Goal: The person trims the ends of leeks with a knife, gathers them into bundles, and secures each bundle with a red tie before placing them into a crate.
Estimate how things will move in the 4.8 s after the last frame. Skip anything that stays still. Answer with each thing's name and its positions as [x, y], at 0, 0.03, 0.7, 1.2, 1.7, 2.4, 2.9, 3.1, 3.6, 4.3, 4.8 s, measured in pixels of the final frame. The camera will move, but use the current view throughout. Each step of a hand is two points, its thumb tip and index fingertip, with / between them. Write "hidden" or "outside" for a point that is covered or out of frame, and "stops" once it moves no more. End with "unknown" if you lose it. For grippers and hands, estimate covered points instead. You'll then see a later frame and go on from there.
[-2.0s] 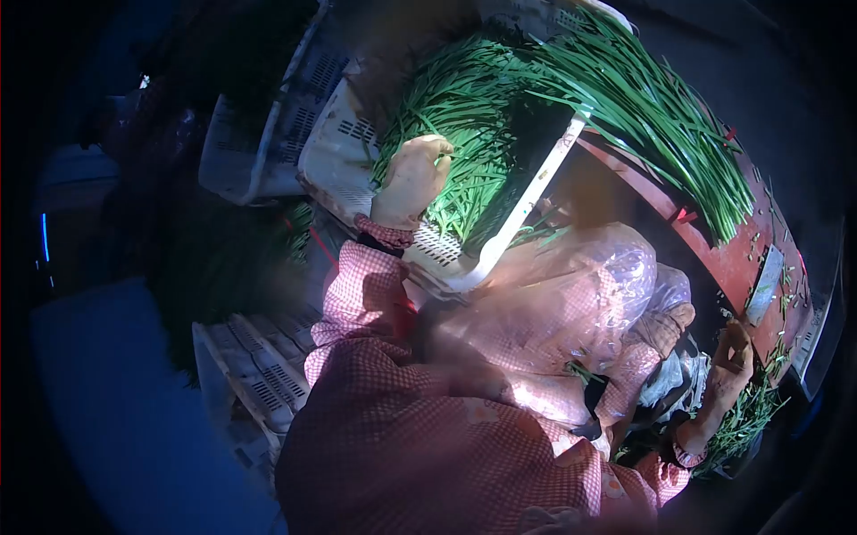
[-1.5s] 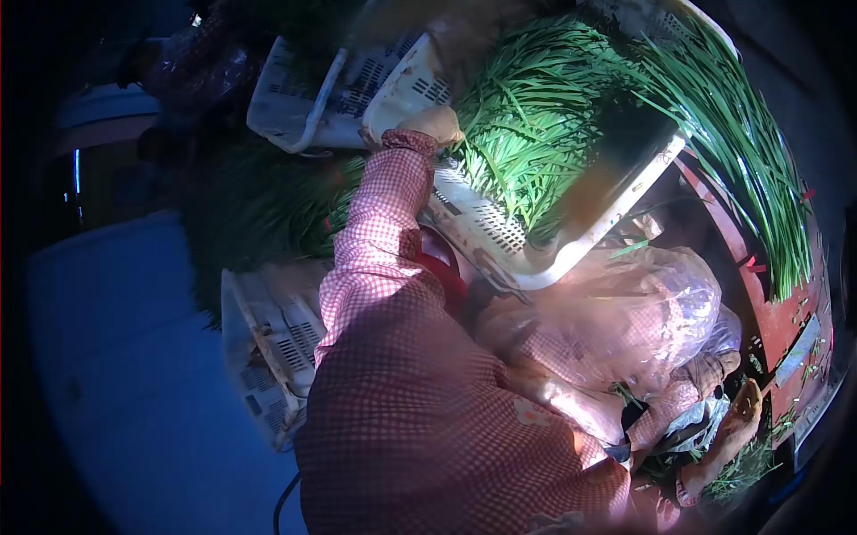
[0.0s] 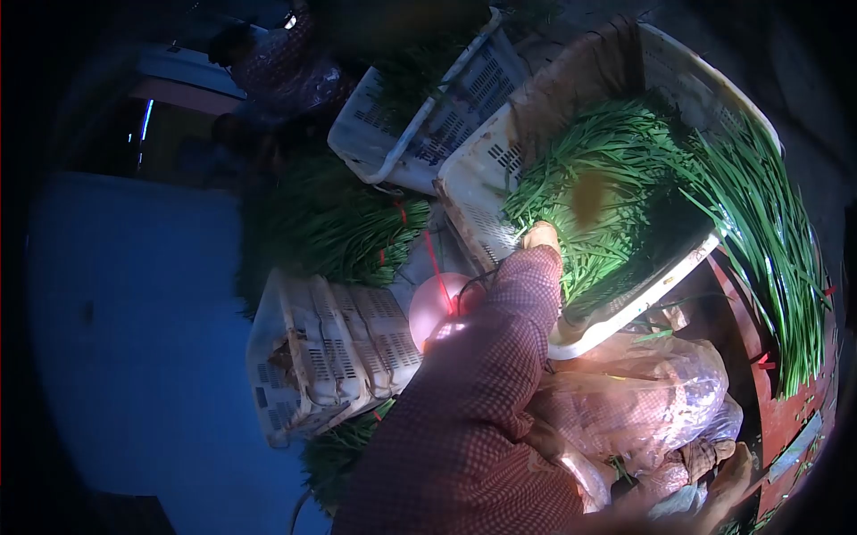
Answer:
bunch of green leeks: [578, 207] [577, 209] [588, 202] [580, 200] [604, 186] [604, 202] [606, 204] [607, 207] [617, 200] [592, 212] [554, 246]
left hand: [552, 266]/[539, 238] [552, 267]/[539, 239] [555, 249]/[540, 232] [550, 243]/[544, 236] [558, 222]/[548, 217] [571, 242]/[566, 240] [568, 253]/[562, 215] [570, 250]/[558, 207] [569, 236]/[548, 214] [546, 215]/[539, 208] [518, 310]/[578, 288]
right hand: [740, 458]/[742, 445] [743, 454]/[743, 442] [753, 413]/[755, 404] [758, 417]/[761, 402] [575, 264]/[578, 267] [585, 246]/[579, 241] [585, 244]/[583, 238] [589, 242]/[584, 238] [610, 226]/[602, 230] [635, 272]/[609, 282] [555, 345]/[557, 334]

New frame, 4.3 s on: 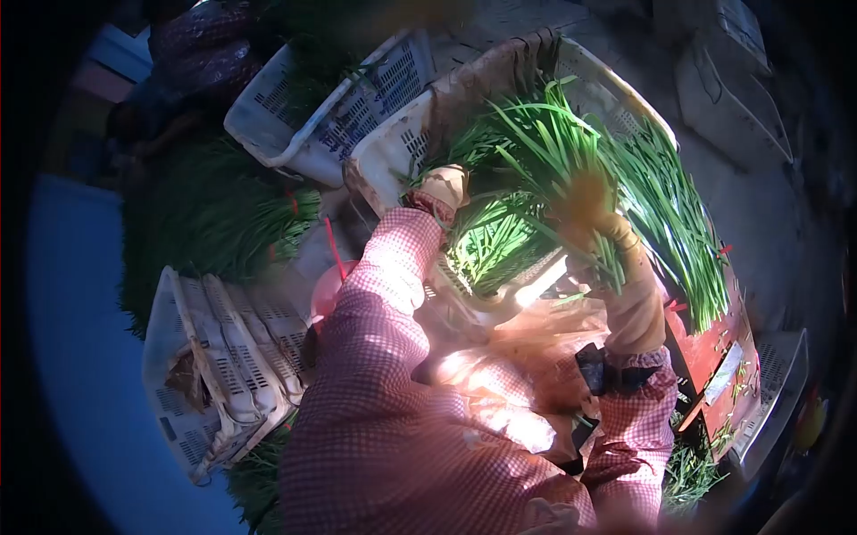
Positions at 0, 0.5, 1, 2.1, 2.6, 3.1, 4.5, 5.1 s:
bunch of green leeks: [565, 171] [517, 205] [472, 212] [645, 356] [618, 364] [609, 354] [661, 358] [688, 373]
thin flower stalk with bud: hidden hidden hidden [816, 360] [802, 420] hidden hidden hidden
left hand: [461, 195]/[453, 189] [475, 270]/[517, 252] [490, 294]/[514, 263] [534, 392]/[541, 392] [507, 395]/[518, 389] [525, 385]/[518, 388] [575, 411]/[578, 396] [628, 416]/[654, 387]
right hand: [604, 215]/[579, 227] [524, 294]/[519, 286] [495, 366]/[496, 354] [812, 350]/[790, 334] [805, 411]/[794, 399] unknown

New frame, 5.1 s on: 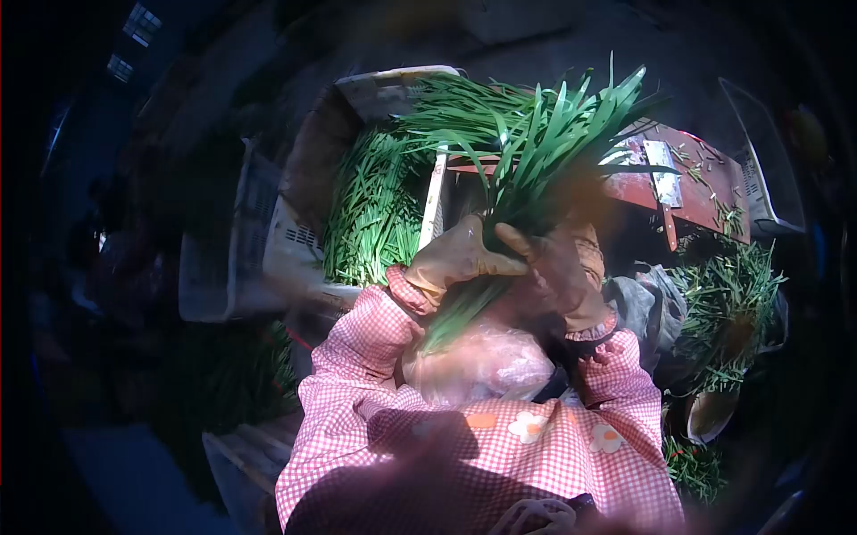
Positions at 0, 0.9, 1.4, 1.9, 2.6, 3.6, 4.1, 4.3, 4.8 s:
bunch of green leeks: [529, 194] [686, 86] [687, 107] [693, 108] [548, 146] [529, 166] [512, 163] [508, 165] [503, 151]
left hand: [516, 273]/[525, 233] [700, 103]/[695, 79] [695, 116]/[689, 98] [704, 93]/[696, 74] [501, 80]/[512, 92] [463, 111]/[472, 104] [444, 111]/[454, 103] [442, 111]/[451, 106] [450, 91]/[458, 102]
right hand: [506, 246]/[500, 215] [689, 134]/[689, 117] [676, 134]/[676, 126] [717, 63]/[718, 45] [637, 295]/[637, 279] [653, 255]/[645, 234] [634, 240]/[613, 214] [623, 237]/[610, 226] [631, 263]/[642, 228]

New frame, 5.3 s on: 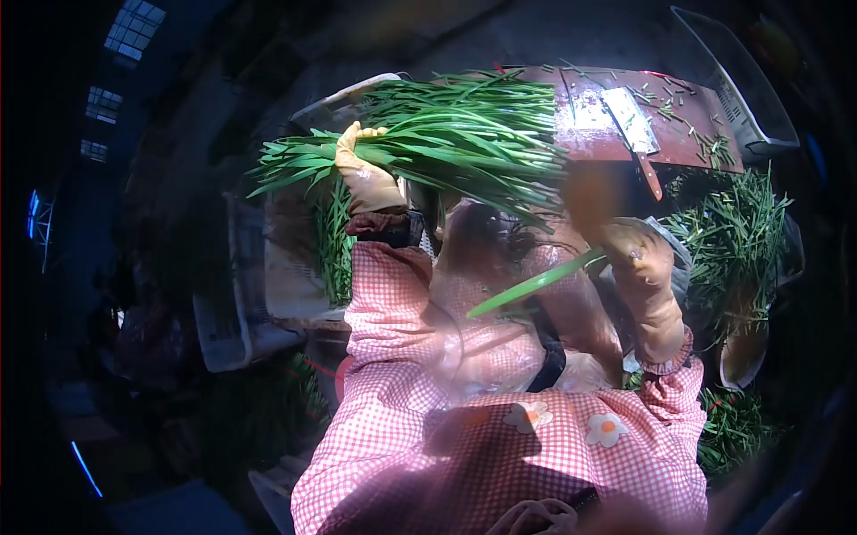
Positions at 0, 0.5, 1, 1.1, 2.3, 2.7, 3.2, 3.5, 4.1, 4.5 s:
bunch of green leeks: [422, 155] [434, 150] [442, 155] [445, 157] [434, 184] [426, 187] [422, 199] [413, 197] [414, 188] [417, 189]
left hand: [351, 127]/[361, 130] [359, 138]/[371, 134] [359, 129]/[368, 121] [371, 125]/[379, 117] [353, 149]/[358, 129] [342, 144]/[351, 123] [340, 147]/[349, 125] [340, 146]/[351, 129] [350, 140]/[360, 124] [350, 135]/[355, 126]
right hand: [599, 253]/[591, 229] [529, 213]/[533, 188] [591, 238]/[580, 216] [553, 229]/[548, 212] [552, 224]/[538, 206] [557, 252]/[550, 240] [538, 208]/[546, 173] [599, 204]/[593, 199] [521, 231]/[480, 211] [561, 249]/[540, 231]

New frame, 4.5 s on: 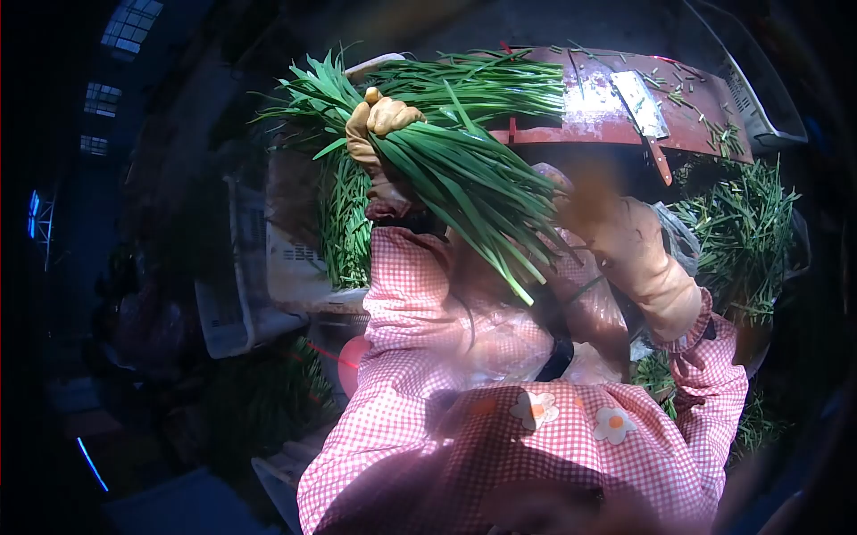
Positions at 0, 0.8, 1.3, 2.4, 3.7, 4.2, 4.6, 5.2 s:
bunch of green leeks: [431, 160] [438, 171] [457, 177] [447, 153] [441, 191] [408, 192] [411, 179] [405, 192]
left hand: [362, 105]/[368, 94] [367, 104]/[382, 91] [380, 101]/[399, 87] [377, 82]/[393, 68] [346, 114]/[360, 98] [307, 142]/[317, 111] [332, 125]/[351, 98] [326, 133]/[337, 108]
right hand: [583, 225]/[562, 205] [549, 217]/[523, 190] [565, 239]/[560, 213] [663, 254]/[662, 241] [620, 188]/[603, 175] [691, 251]/[698, 221] [550, 220]/[533, 179] [530, 309]/[529, 288]

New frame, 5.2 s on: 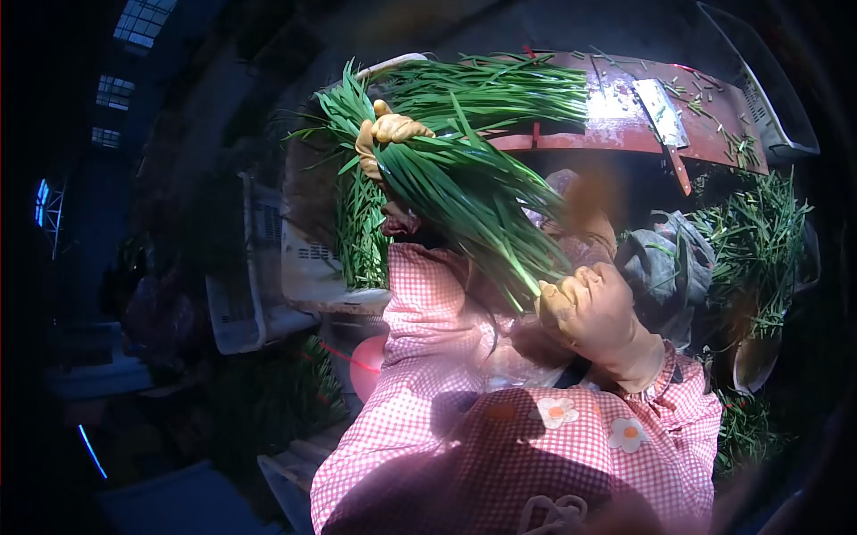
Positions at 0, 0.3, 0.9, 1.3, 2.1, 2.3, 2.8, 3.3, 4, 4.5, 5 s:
bunch of green leeks: [439, 185] [435, 183] [429, 180] [426, 176] [417, 151] [416, 147] [426, 156] [436, 161] [449, 176] [449, 179] [456, 153]
left hand: [365, 124]/[377, 101] [363, 127]/[371, 105] [358, 130]/[368, 105] [343, 138]/[352, 113] [344, 129]/[354, 100] [341, 123]/[355, 89] [336, 123]/[341, 101] [344, 127]/[343, 104] [346, 133]/[347, 116] [359, 111]/[359, 143] [424, 123]/[429, 125]
right hand: [554, 299]/[554, 279] [573, 242]/[585, 193] [555, 228]/[550, 210] [596, 272]/[590, 250] [520, 194]/[537, 165] [531, 188]/[544, 159] [615, 209]/[614, 199] [572, 210]/[564, 184] [606, 225]/[597, 212] [556, 236]/[550, 206] [675, 216]/[656, 213]

